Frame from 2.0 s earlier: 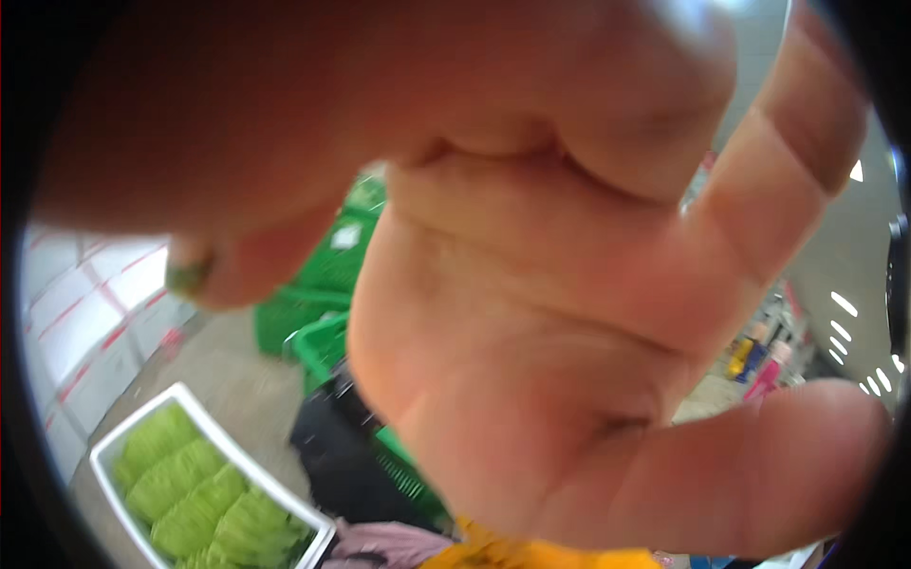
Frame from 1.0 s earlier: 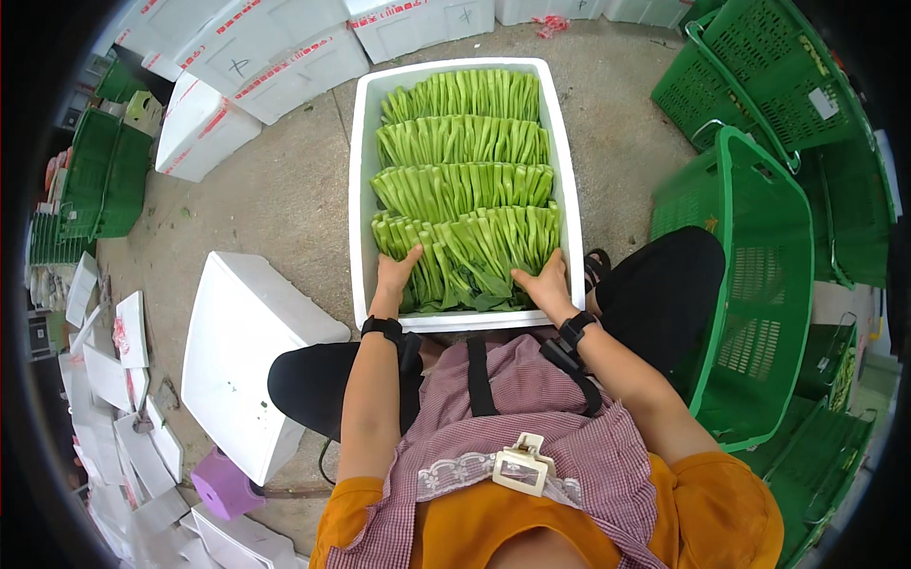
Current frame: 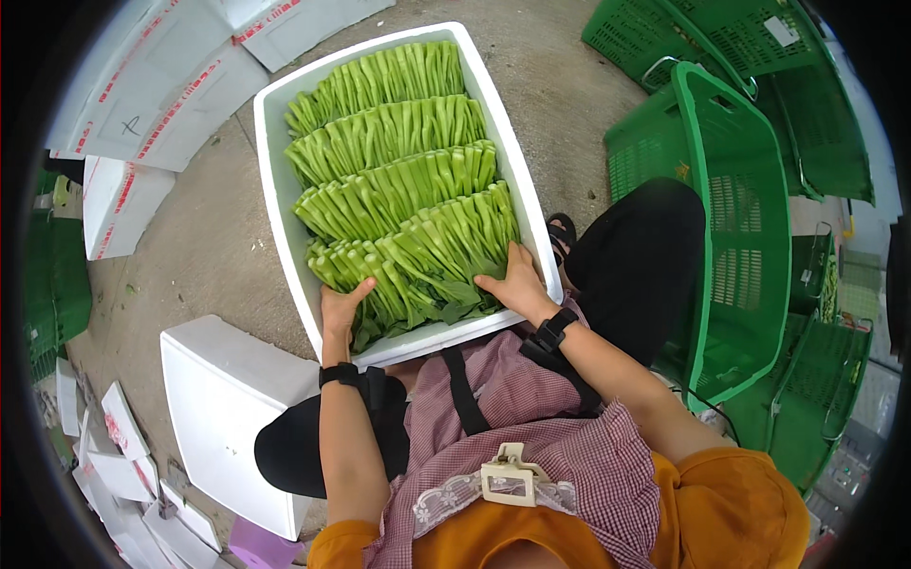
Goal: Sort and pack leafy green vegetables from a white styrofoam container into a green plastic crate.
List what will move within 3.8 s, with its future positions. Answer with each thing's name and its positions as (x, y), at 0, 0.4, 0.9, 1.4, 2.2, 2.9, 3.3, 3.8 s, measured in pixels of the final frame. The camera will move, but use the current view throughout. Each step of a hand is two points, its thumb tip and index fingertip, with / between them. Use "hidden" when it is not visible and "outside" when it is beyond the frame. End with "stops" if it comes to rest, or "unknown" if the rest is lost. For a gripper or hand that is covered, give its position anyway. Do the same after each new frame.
bunch of leafy greens: (420, 263) (421, 259) (421, 261) (421, 257) (424, 260) (422, 258) (420, 244) (428, 249)
left hand: (372, 280)/(348, 265) (374, 274)/(344, 262) (380, 284)/(367, 274) (390, 285)/(357, 266) (390, 280)/(325, 285) (405, 292)/(355, 277) (389, 271)/(368, 257) (395, 278)/(383, 268)
right hand: (479, 280)/(512, 245) (470, 257)/(511, 237) (473, 260)/(498, 244) (470, 277)/(507, 251) (469, 282)/(508, 248) (471, 279)/(503, 248) (471, 252)/(474, 232) (467, 268)/(503, 239)

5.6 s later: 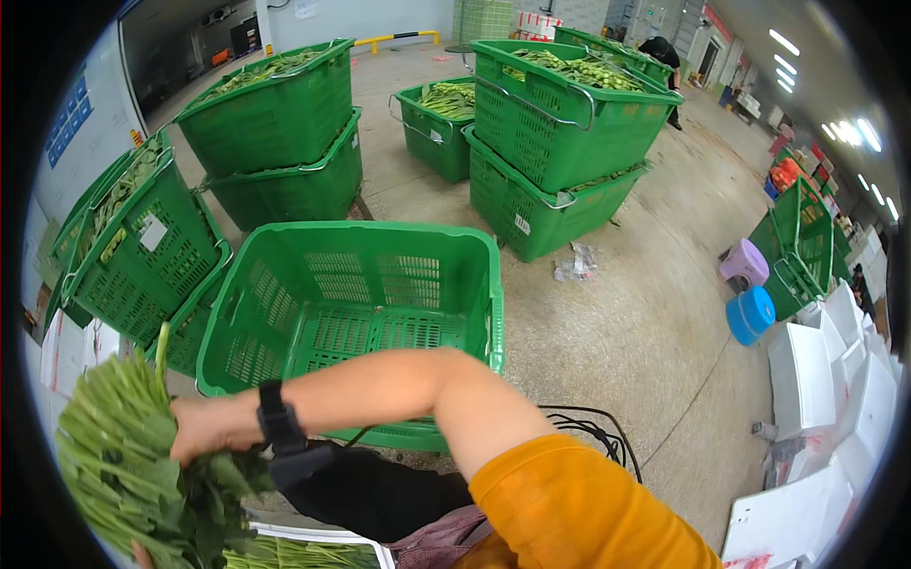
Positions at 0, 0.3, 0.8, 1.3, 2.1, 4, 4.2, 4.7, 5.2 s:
bunch of leafy greens: (139, 458) (225, 346) (344, 324) (301, 327) (316, 349) (301, 327) stops
small handful of green stalks: hidden hidden hidden hidden hidden (342, 536) (342, 539) (348, 543) (311, 552)
left hand: (116, 322)/(160, 340) (183, 401)/(197, 390) (320, 335)/(323, 333) (293, 335)/(285, 367) (192, 435)/(196, 437) outside outside stops
right hand: (191, 461)/(172, 431) (261, 339)/(250, 319) (371, 301)/(364, 303) (323, 299)/(320, 292) (329, 390)/(314, 353) (360, 550)/(348, 524) (360, 552)/(349, 526) (359, 547)/(347, 535) (319, 563)/(302, 538)

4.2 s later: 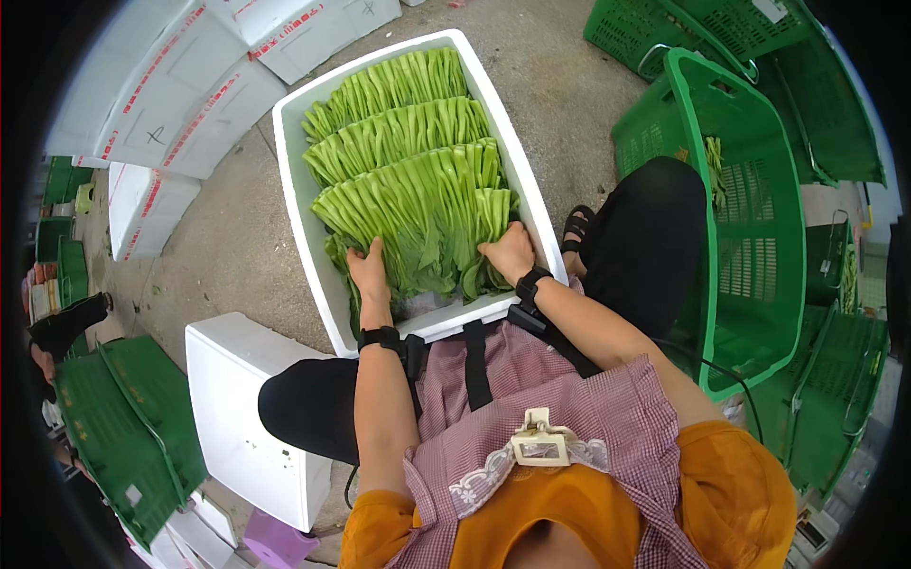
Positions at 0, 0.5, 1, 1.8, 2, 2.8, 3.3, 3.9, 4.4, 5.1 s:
small handful of green stalks: (491, 222) (494, 232) (477, 189) (482, 202) hidden hidden hidden hidden hidden hidden
left hand: (376, 238)/(351, 246) (379, 231)/(350, 239) (377, 230)/(346, 240) (347, 191)/(342, 197) (353, 193)/(344, 197) (369, 207)/(352, 198) (373, 214)/(344, 205) (388, 229)/(348, 217) (400, 235)/(354, 219) (395, 239)/(367, 237)
right hand: (481, 247)/(511, 228) (495, 247)/(504, 229) (469, 203)/(492, 175) (471, 220)/(497, 198) (467, 206)/(491, 190) (465, 197)/(476, 177) (466, 210)/(479, 180) (467, 217)/(497, 186) (449, 226)/(494, 185) (452, 230)/(497, 184)

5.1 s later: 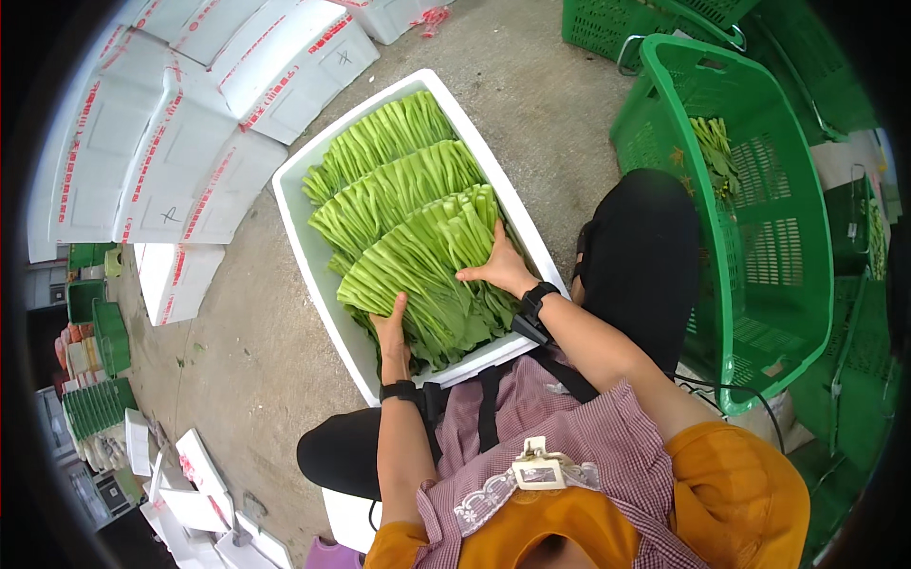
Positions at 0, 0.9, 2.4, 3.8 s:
bunch of leafy greens: (427, 273) (412, 284) (775, 247) (690, 220)
left hand: (408, 294)/(384, 292) (373, 318)/(390, 309) (789, 253)/(760, 225) (442, 155)/(421, 143)
right hand: (461, 277)/(499, 220) (447, 280)/(460, 271) (798, 265)/(788, 248) (695, 235)/(696, 227)

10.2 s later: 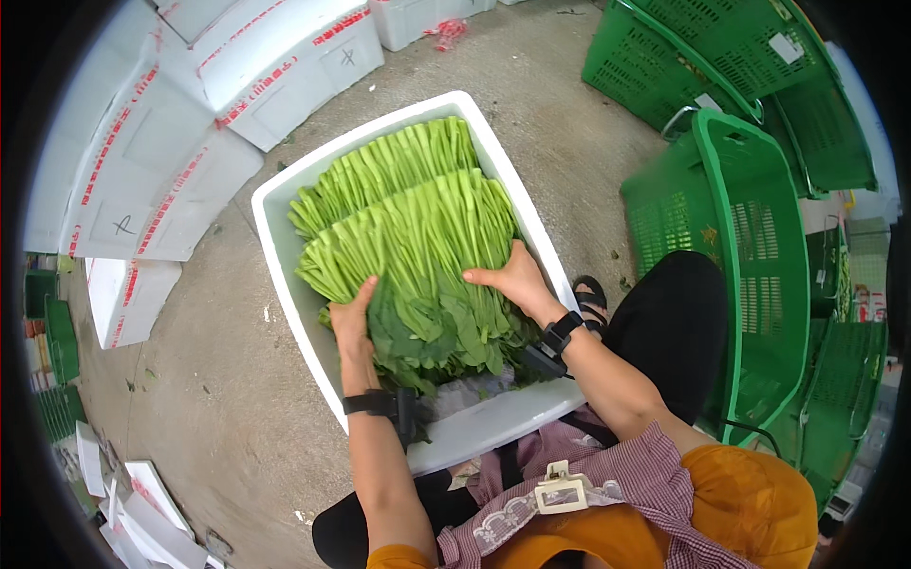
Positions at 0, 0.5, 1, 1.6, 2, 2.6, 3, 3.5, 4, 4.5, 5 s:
bunch of leafy greens: (420, 267) (418, 274) (458, 320) (602, 354) (861, 326) (762, 333) (738, 344) (705, 340) (692, 332) (712, 360) hidden
left hand: (375, 282)/(349, 280) (385, 298)/(369, 296) (420, 347)/(417, 341) (441, 387)/(442, 347) (825, 290)/(790, 255) (773, 356)/(758, 345) (738, 370)/(698, 357) (771, 332)/(750, 294) (549, 284)/(504, 240) (571, 253)/(533, 215) (291, 377)/(292, 347)
right hand: (472, 277)/(508, 248) (476, 278)/(488, 253) (508, 328)/(498, 312) (643, 346)/(616, 314) (862, 300)/(850, 281) (798, 370)/(789, 354) (774, 370)/(765, 351) (743, 335)/(746, 313) (638, 337)/(636, 330) (724, 315)/(722, 311) (640, 299)/(620, 271)

